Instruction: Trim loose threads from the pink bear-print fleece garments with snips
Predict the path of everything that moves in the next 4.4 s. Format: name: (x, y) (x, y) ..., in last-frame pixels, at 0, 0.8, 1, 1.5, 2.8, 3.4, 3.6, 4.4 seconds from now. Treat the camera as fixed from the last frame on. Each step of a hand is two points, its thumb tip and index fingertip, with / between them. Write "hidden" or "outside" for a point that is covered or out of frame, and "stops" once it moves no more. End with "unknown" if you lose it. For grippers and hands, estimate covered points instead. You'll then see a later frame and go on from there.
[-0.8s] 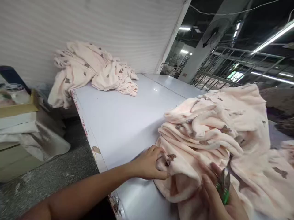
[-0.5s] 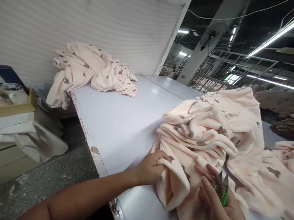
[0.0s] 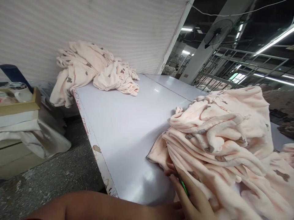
green-handled thread snips: (182, 184) (197, 200) (187, 204) (179, 195) (168, 193) (172, 195) (184, 191) (171, 194)
pink bear-print fleece garment: (202, 159) (204, 172) (204, 172) (206, 172) (207, 171) (206, 171) (207, 172) (204, 170)
left hand: outside (142, 202)/(158, 200) (147, 189)/(147, 179) (160, 177)/(156, 170) (160, 173)/(155, 168) (163, 169)/(159, 167) (165, 166)/(161, 175) (165, 163)/(162, 175)
right hand: (175, 180)/(170, 169) (192, 194)/(187, 177) (178, 198)/(174, 181) (170, 193)/(169, 185) (162, 191)/(161, 196) (164, 190)/(169, 183) (174, 185)/(174, 178) (165, 193)/(163, 192)

